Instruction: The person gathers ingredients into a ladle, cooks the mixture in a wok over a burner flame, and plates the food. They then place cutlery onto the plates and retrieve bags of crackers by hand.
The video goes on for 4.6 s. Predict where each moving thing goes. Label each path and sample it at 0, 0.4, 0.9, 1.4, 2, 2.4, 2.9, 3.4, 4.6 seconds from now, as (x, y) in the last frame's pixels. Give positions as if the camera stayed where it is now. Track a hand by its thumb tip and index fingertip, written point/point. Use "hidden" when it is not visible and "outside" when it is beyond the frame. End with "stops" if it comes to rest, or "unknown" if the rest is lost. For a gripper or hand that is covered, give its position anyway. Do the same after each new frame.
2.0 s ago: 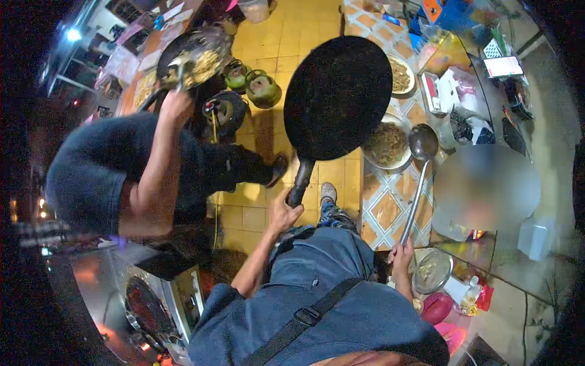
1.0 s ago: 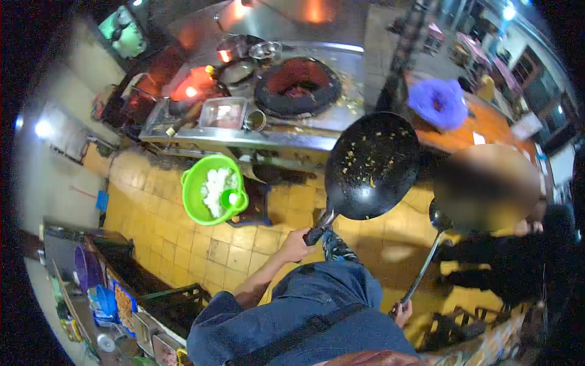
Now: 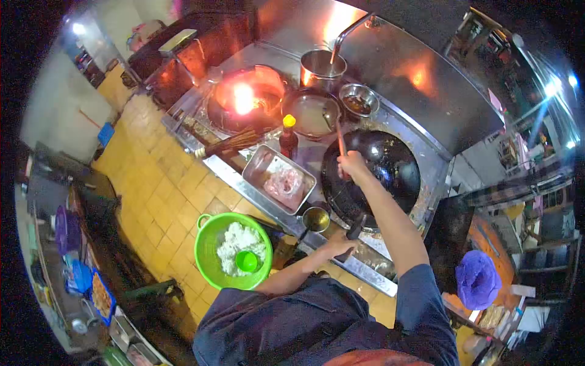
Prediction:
long metal ladle: (341, 139) (334, 144) (391, 201) (409, 267) hidden hidden hidden hidden hidden
left hand: (359, 242)/(355, 245) (363, 233)/(359, 234) (326, 280)/(326, 277) (349, 306)/(346, 302) (368, 313)/(369, 308) outside outside outside outside
right hand: (338, 157)/(340, 159) (348, 161)/(344, 162) (388, 242)/(385, 234) (405, 296)/(400, 289) outside outside outside outside outside

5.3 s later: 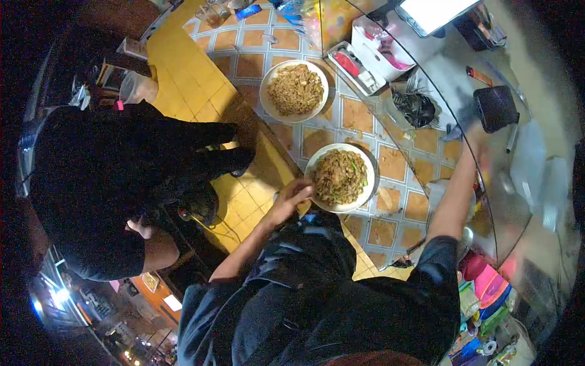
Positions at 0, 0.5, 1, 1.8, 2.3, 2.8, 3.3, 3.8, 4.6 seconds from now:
dark checked cloth: (464, 117) hidden hidden hidden hidden hidden hidden hidden (443, 94)
metal fork: hidden hidden hidden (371, 166) (259, 118) (264, 104) (267, 101) (261, 100) (266, 106)
metal fork: hidden hidden hidden hidden hidden hidden hidden (415, 182) (356, 204)
left hand: (311, 188)/(312, 181) (285, 192)/(284, 187) (286, 195)/(285, 192) (358, 174)/(364, 156) (268, 125)/(279, 132) (272, 109)/(270, 114) (271, 108)/(264, 107) (266, 105)/(264, 107) (269, 119)/(262, 116)
right hand: (480, 109)/(479, 112) (423, 81)/(418, 70) (426, 79)/(423, 71) (405, 161)/(407, 154) (413, 84)/(418, 85) (429, 107)/(433, 100) (426, 84)/(427, 82) (427, 176)/(433, 171) (356, 202)/(363, 196)

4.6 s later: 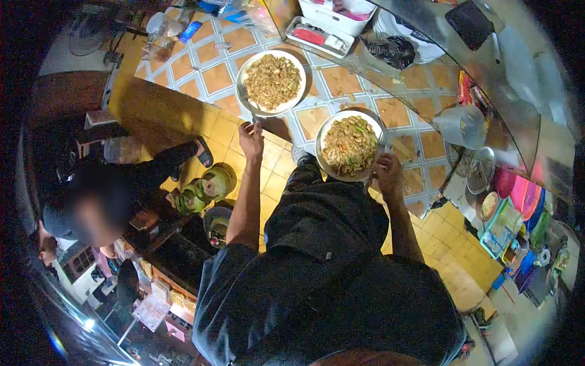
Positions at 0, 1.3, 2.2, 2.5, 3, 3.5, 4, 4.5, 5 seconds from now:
metal spoon: hidden (389, 120) (375, 152) stops
metal spoon: hidden hidden hidden (413, 61) (423, 57) (317, 124) (295, 148) (351, 135) hidden
left hand: (258, 120)/(250, 120) (300, 147)/(299, 142) (291, 159)/(288, 155) (286, 164)/(284, 162) (316, 150)/(312, 142) (327, 131)/(339, 129) (302, 149)/(313, 140) (351, 148)/(348, 146) (405, 58)/(406, 56)
right hand: (375, 162)/(380, 155) (420, 110)/(422, 102) (419, 63)/(415, 52) (424, 58)/(420, 53) (429, 54)/(432, 53) (344, 123)/(350, 119) (315, 168)/(314, 166) (357, 123)/(354, 118) (459, 134)/(461, 129)

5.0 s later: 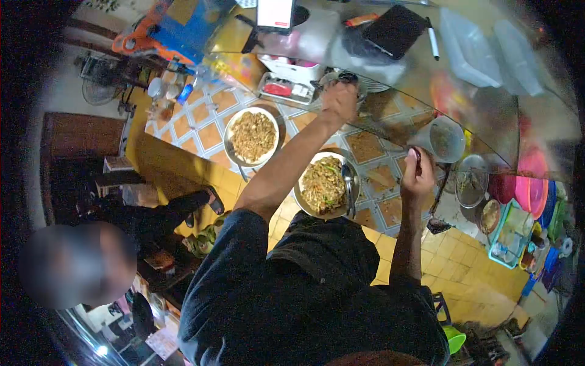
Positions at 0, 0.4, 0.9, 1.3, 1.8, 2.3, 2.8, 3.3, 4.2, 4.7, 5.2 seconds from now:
metal spoon: hidden hidden (311, 106) (244, 177) hidden hidden hidden hidden hidden hidden hidden
left hand: (351, 91)/(353, 89) (355, 83)/(355, 82) (274, 129)/(276, 122) (230, 185)/(225, 174) (212, 219)/(207, 211) (162, 202)/(162, 197) (146, 199)/(146, 197) (140, 192)/(142, 195) (132, 200)/(133, 206) (134, 204)/(134, 211) (107, 185)/(109, 188)
right hand: (413, 151)/(415, 146) (422, 142)/(424, 137) (368, 88)/(368, 78) (272, 166)/(270, 162) (238, 167)/(236, 156) (221, 153)/(223, 143) (117, 163)/(118, 160) (108, 165)/(110, 165) (126, 133)/(128, 129) (126, 140)/(128, 137) (100, 179)/(100, 186)

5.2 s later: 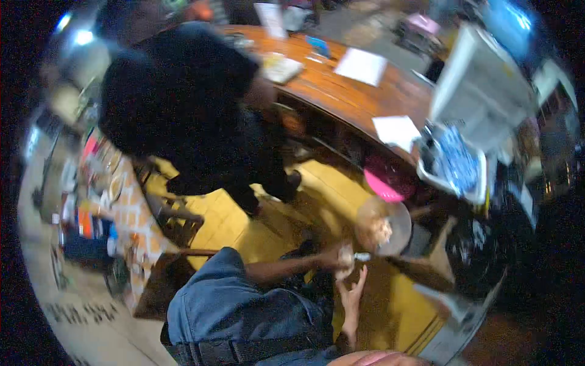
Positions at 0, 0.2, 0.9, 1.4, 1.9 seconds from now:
clear bag of crackers: (347, 258) (298, 254) (138, 234) (114, 209) (116, 181)
clear bag of crackers: hidden hidden (148, 222) (115, 193) (126, 161)
left hand: (346, 262)/(347, 255) (298, 260)/(303, 251) (135, 237)/(138, 233) (111, 211)/(115, 208) (112, 180)/(117, 177)
right hand: (338, 279)/(361, 267) (293, 269)/(301, 249) (143, 217)/(149, 215) (114, 192)/(115, 185) (125, 155)/(128, 152)

